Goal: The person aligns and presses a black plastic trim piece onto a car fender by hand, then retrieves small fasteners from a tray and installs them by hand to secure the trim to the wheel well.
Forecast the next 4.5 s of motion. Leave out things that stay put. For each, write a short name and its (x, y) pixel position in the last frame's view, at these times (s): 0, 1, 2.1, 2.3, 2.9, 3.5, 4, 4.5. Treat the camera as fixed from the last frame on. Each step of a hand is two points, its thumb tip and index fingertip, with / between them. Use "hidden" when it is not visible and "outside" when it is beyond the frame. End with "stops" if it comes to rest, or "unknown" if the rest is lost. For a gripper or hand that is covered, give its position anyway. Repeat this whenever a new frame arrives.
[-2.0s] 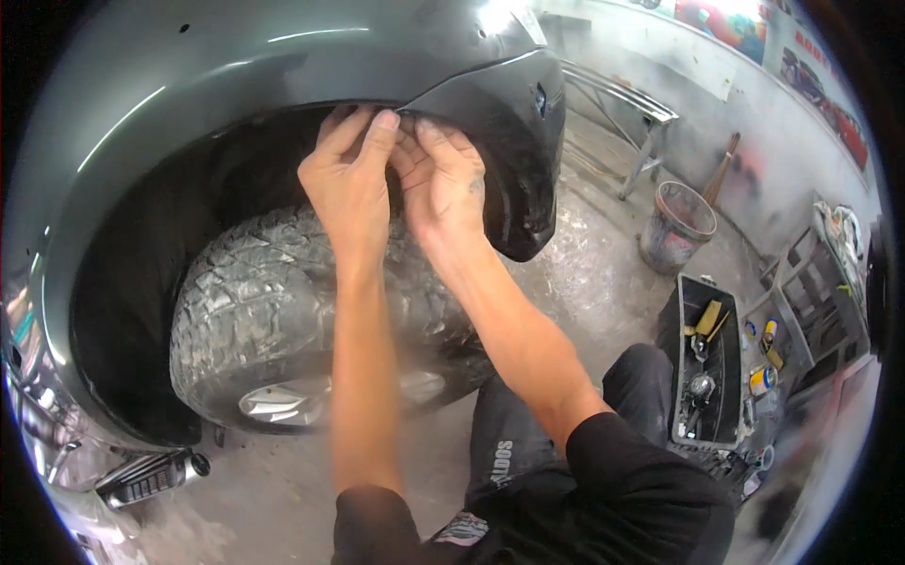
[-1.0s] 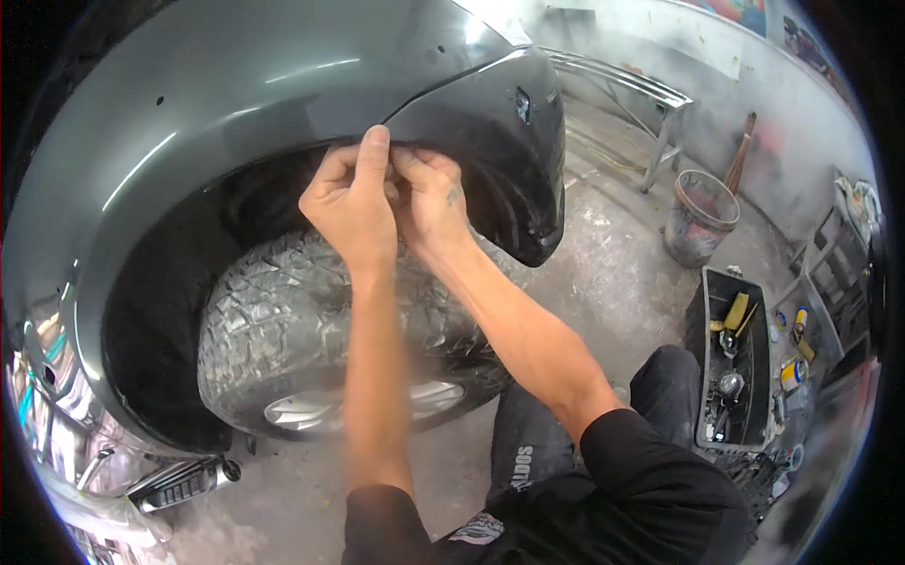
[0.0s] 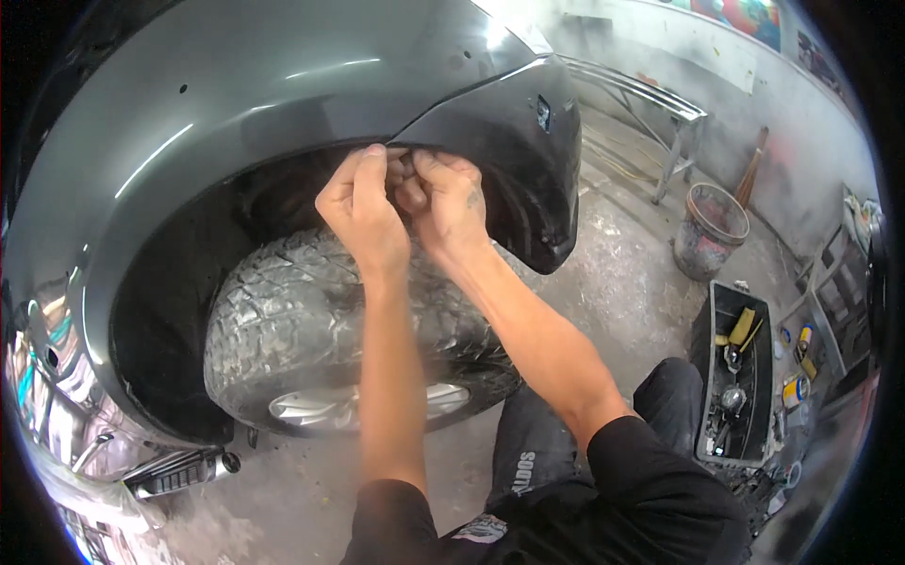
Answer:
left hand: (374, 150)/(401, 151) (380, 132)/(402, 157) (371, 209)/(351, 208) (402, 250)/(386, 239) (391, 272)/(377, 266) (393, 262)/(368, 250) (400, 258)/(377, 248) (442, 261)/(414, 250)
right hand: (417, 149)/(402, 162) (494, 170)/(488, 151) (626, 304)/(627, 283) (706, 393)/(702, 386) (653, 372)/(656, 362) (630, 390)/(625, 388) (624, 401)/(611, 399) (665, 398)/(679, 382)

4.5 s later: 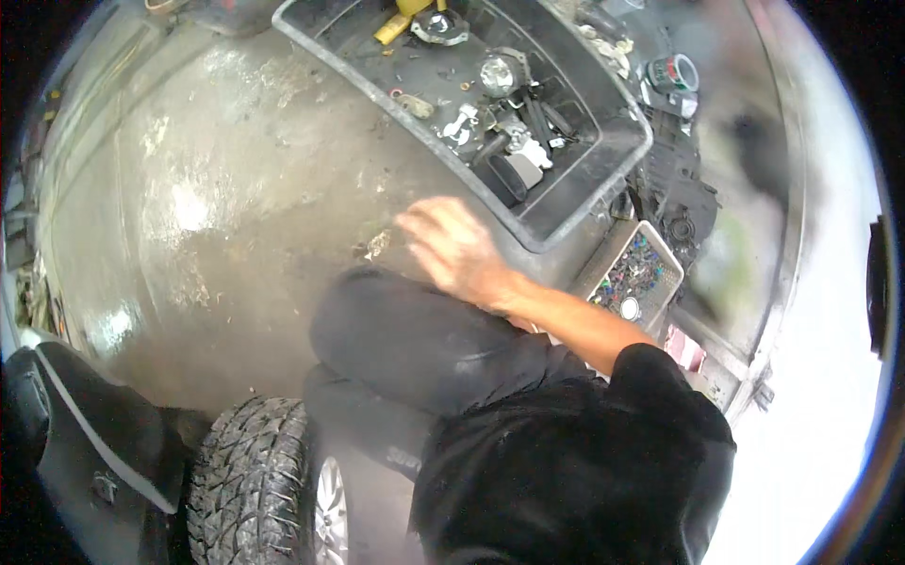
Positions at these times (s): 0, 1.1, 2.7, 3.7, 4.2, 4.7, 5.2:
right hand: (416, 251)/(406, 211) (545, 212)/(535, 177) unknown

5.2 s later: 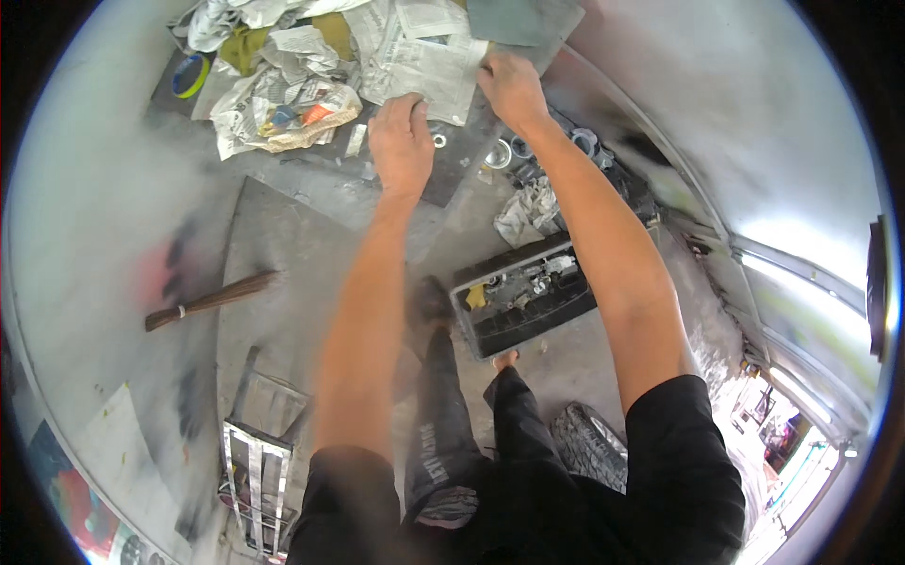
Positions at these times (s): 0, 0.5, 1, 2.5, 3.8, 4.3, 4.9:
small metal fasteners: (439, 128) (443, 141) (562, 259) hidden hidden hidden hidden
left hand: (425, 106)/(421, 98) (439, 135)/(452, 126) (564, 260)/(568, 248) (637, 436)/(637, 424) (492, 556)/(490, 557) outside/(455, 563) outside
right hand: (483, 73)/(490, 68) (519, 127)/(510, 128) (605, 277)/(586, 257) (649, 449)/(646, 437) outside/(499, 564) outside outside

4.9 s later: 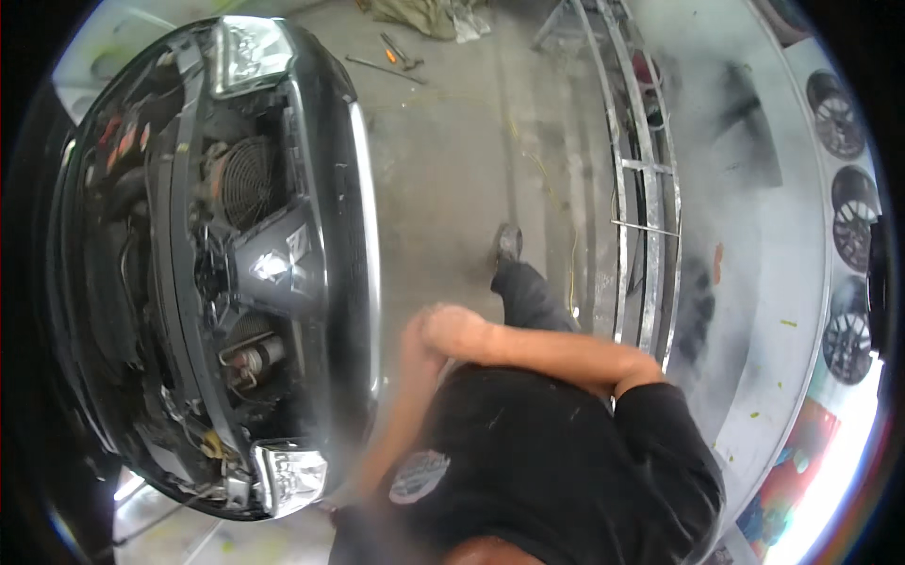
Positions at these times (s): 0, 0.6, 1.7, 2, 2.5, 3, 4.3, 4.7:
bunch of hand tools (orange screwdriver, hammer, metal bar): (392, 59) (392, 59) (392, 59) (394, 54) (405, 55) (385, 75) outside (426, 52)
left hand: (424, 312)/(438, 309) (428, 96)/(440, 96) (415, 41)/(422, 40) (413, 51)/(417, 49) (408, 50)/(413, 48) (404, 53)/(409, 51) (482, 61)/(492, 67) (550, 133)/(559, 124)
right hand: (438, 343)/(436, 335) (451, 90)/(443, 87) (411, 44)/(409, 42) (391, 60)/(392, 55) (406, 62)/(410, 55) (390, 77)/(391, 70) outside (437, 36)/(426, 39)

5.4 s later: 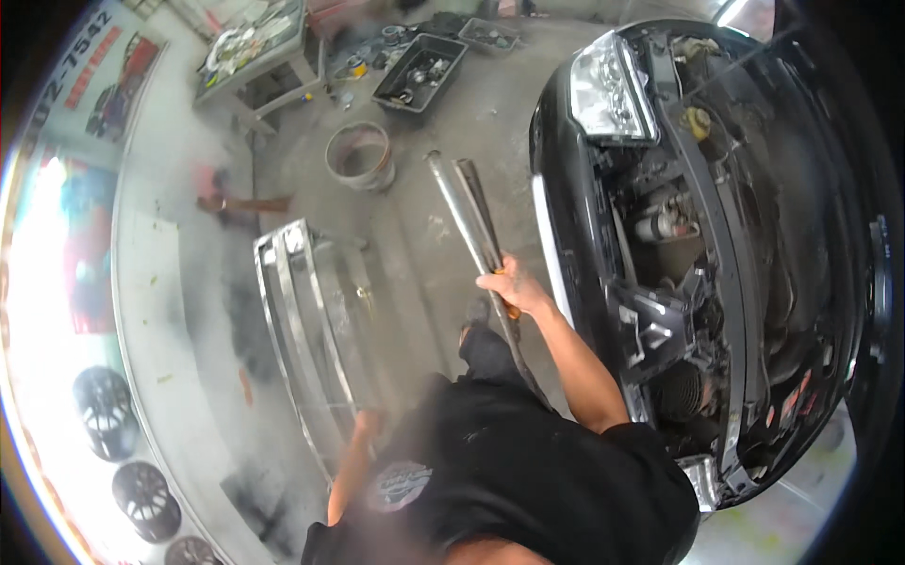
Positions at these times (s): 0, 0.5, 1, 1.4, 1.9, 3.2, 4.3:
bunch of hand tools (orange screwdriver, hammer, metal bar): (491, 261) (441, 106) (492, 44) (503, 37) (503, 45) (505, 47) (507, 119)
left hand: (378, 403)/(380, 415) (360, 309)/(363, 313) (321, 136)/(318, 151) (337, 160)/(330, 176) (339, 142)/(337, 144) (345, 102)/(341, 107) (369, 128)/(372, 132)
right hand: (481, 281)/(486, 264) (436, 119)/(442, 120) (482, 42)/(487, 47) (495, 35)/(498, 40) (496, 43)/(495, 48) (501, 42)/(504, 48) (505, 120)/(511, 119)

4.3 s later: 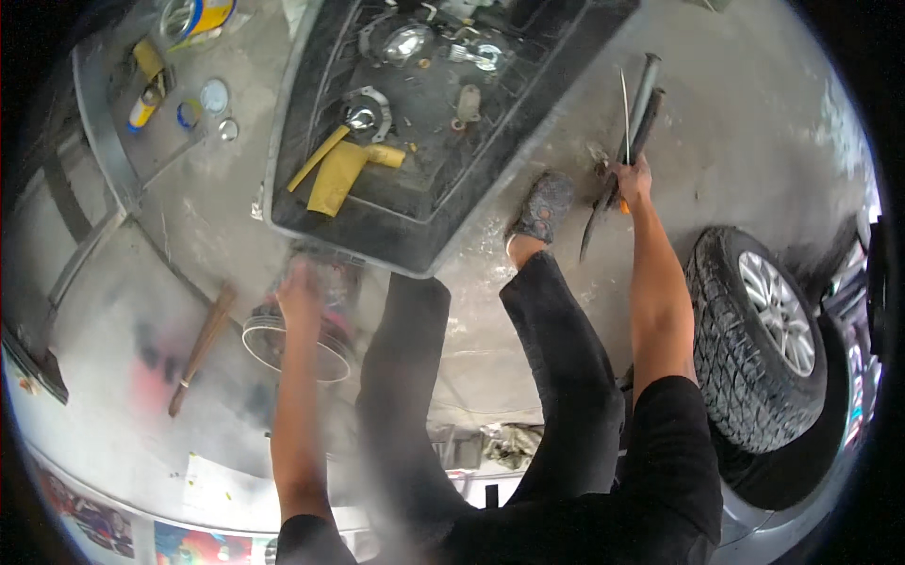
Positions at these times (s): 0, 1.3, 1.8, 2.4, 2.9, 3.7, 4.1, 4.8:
bunch of hand tools (orange screwdriver, hammer, metal bar): (629, 153) (601, 155) stops
left hand: (308, 254)/(318, 265) (365, 251)/(374, 267) (384, 368)/(390, 379) (312, 377)/(318, 384) (288, 382)/(282, 400) (473, 472)/(444, 472) (552, 490)/(534, 491) (553, 518)/(561, 515)
right hand: (626, 163)/(636, 157) (571, 152)/(573, 145) (575, 415)/(578, 396) (541, 478)/(544, 456) (533, 495)/(541, 474) unknown

